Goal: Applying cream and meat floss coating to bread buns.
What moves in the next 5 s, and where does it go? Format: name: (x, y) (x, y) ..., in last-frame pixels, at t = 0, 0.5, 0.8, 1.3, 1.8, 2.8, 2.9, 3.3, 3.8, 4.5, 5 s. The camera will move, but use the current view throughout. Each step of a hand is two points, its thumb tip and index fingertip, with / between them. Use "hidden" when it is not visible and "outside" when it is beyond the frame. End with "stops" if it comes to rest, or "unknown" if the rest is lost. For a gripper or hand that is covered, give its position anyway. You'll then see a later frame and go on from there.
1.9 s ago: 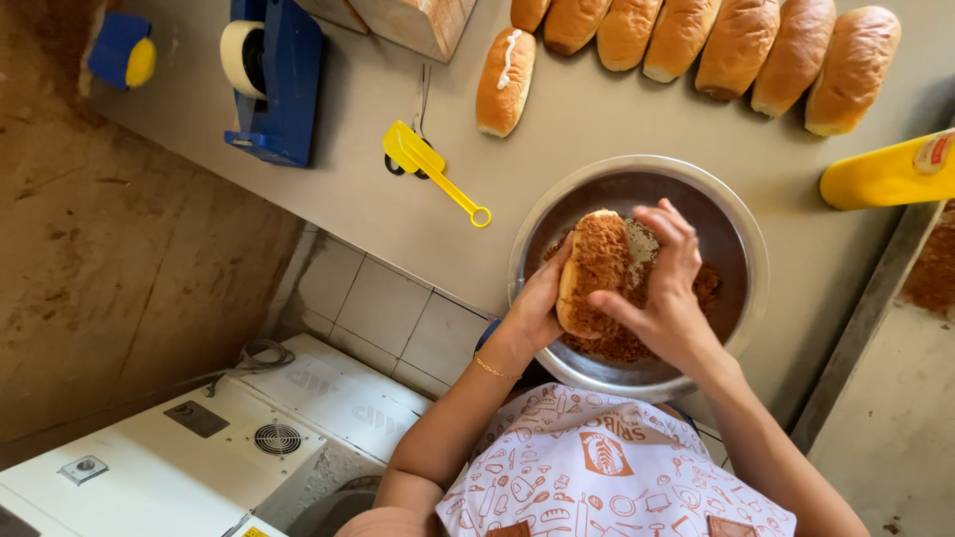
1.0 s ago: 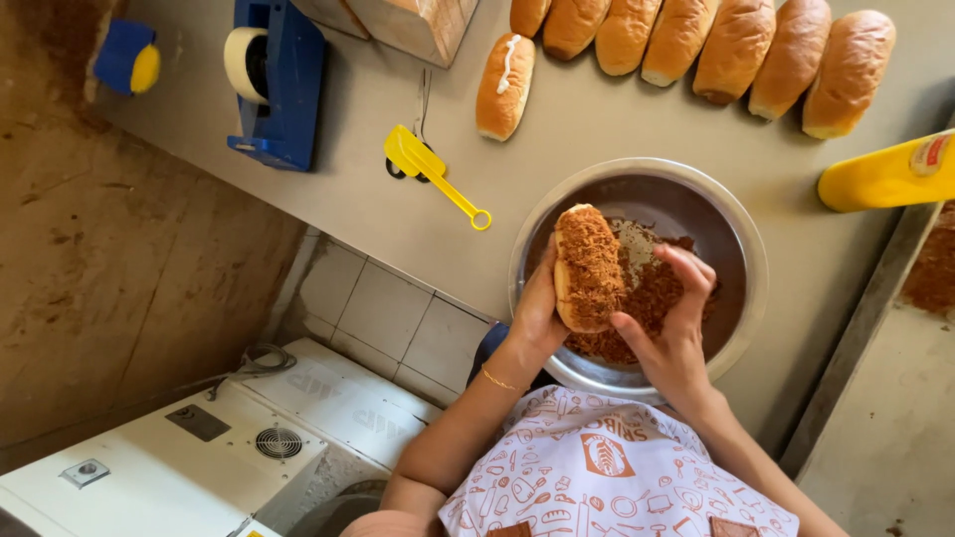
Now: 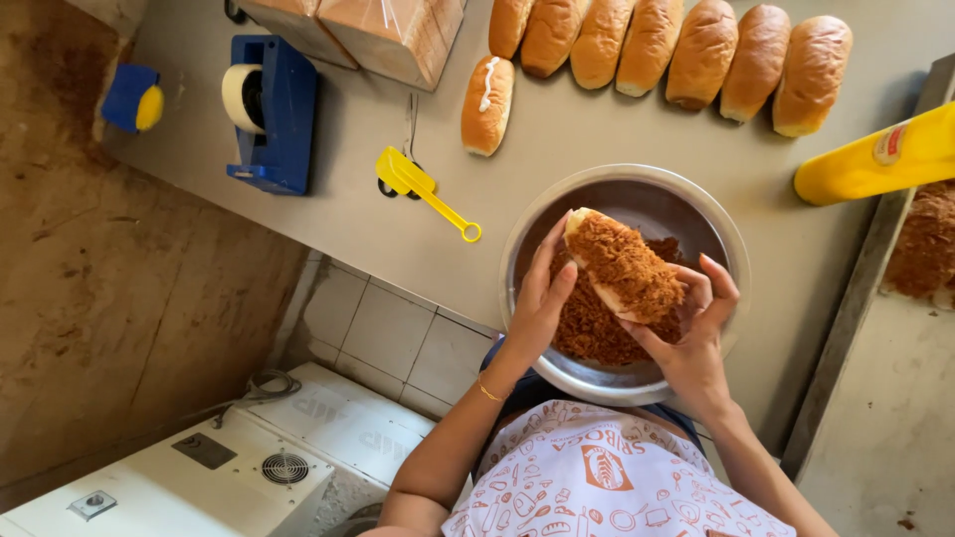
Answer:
floss-coated bread bun: (622, 267) (629, 280) (716, 332) (900, 393) (912, 376) (912, 351) (915, 353) (913, 362) (941, 358) stops
bread bun with white cream: (486, 106) (486, 106) (486, 106) (486, 106) (486, 106) (486, 106) (486, 106) (486, 106) (486, 106) (486, 106) (526, 102)
left hand: (573, 271)/(569, 215) (568, 267)/(581, 222) (663, 314)/(689, 258) (884, 381)/(894, 326) (892, 364)/(886, 333) (855, 452)/(845, 402) (845, 459)/(844, 413) (828, 479)/(835, 432) (661, 378)/(669, 335) (513, 256)/(477, 206) (462, 258)/(432, 221)
right hand: (620, 329)/(708, 260) (622, 340)/(719, 278) (696, 396)/(820, 351) (847, 441)/outside (871, 420)/outside (873, 394)/outside (879, 396)/outside (873, 406)/outside (760, 395)/(784, 370) (522, 192)/(571, 121) (497, 140)/(579, 118)

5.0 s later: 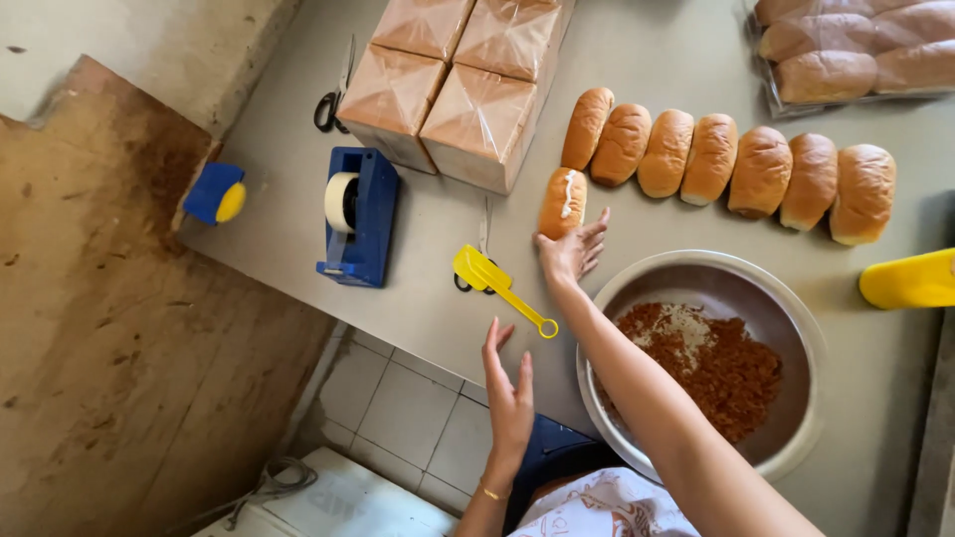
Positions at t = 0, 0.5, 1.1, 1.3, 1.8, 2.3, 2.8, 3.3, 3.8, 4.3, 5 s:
bread bun with white cream: (563, 204) (544, 273) (452, 361) (468, 362) (592, 384) (657, 402) (661, 398) (656, 401) (653, 390) (660, 399) (651, 385)
yellow plastic spatula: (501, 289) (501, 289) (499, 273) (526, 260) (695, 340) (759, 407) (784, 435) (790, 419) (757, 416) (750, 372) (739, 401)
left hand: (528, 358)/(498, 321) (487, 297)/(521, 269) (401, 354)/(450, 325) (421, 350)/(470, 327) (549, 348)/(601, 345) (611, 372)/(648, 366) (618, 377)/(643, 350) (610, 363)/(661, 366) (613, 350)/(665, 348) (619, 352)/(674, 360) (618, 351)/(652, 351)
right hand: (535, 235)/(612, 220) (542, 326)/(610, 261) (529, 302)/(518, 258) (544, 302)/(539, 269) (708, 360)/(708, 361) (809, 419)/(774, 394) (820, 441)/(770, 418) (827, 419)/(791, 396) (793, 431)/(755, 404) (780, 405)/(760, 376) (773, 417)/(739, 388)

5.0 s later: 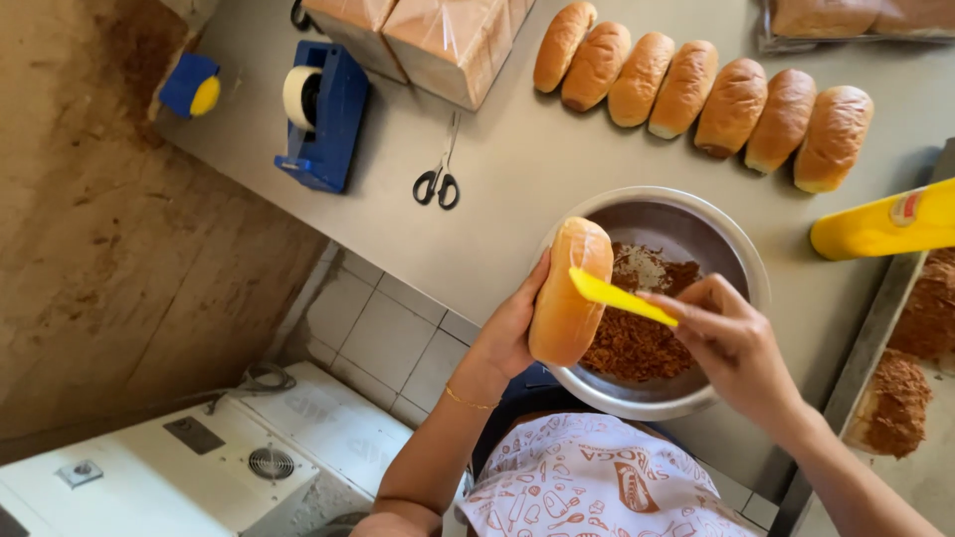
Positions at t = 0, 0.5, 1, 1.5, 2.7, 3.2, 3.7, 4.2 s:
bread bun with white cream: (570, 291) (568, 285) (571, 295) (570, 283) (578, 279) (577, 290) (565, 291) (563, 268)
yellow plastic spatula: (646, 309) (657, 301) (655, 258) (654, 326) (644, 321) (691, 249) (683, 307) (635, 335)
left hand: (545, 258)/(582, 264) (544, 253)/(572, 231) (546, 256)/(588, 268) (546, 248)/(586, 261) (550, 249)/(588, 259) (548, 250)/(588, 262) (540, 258)/(576, 263) (540, 233)/(578, 238)
right hand: (680, 330)/(648, 297) (695, 319)/(656, 288) (680, 297)/(659, 266) (676, 330)/(642, 312) (645, 311)/(673, 302) (700, 282)/(692, 251) (698, 327)/(676, 290) (661, 341)/(634, 315)

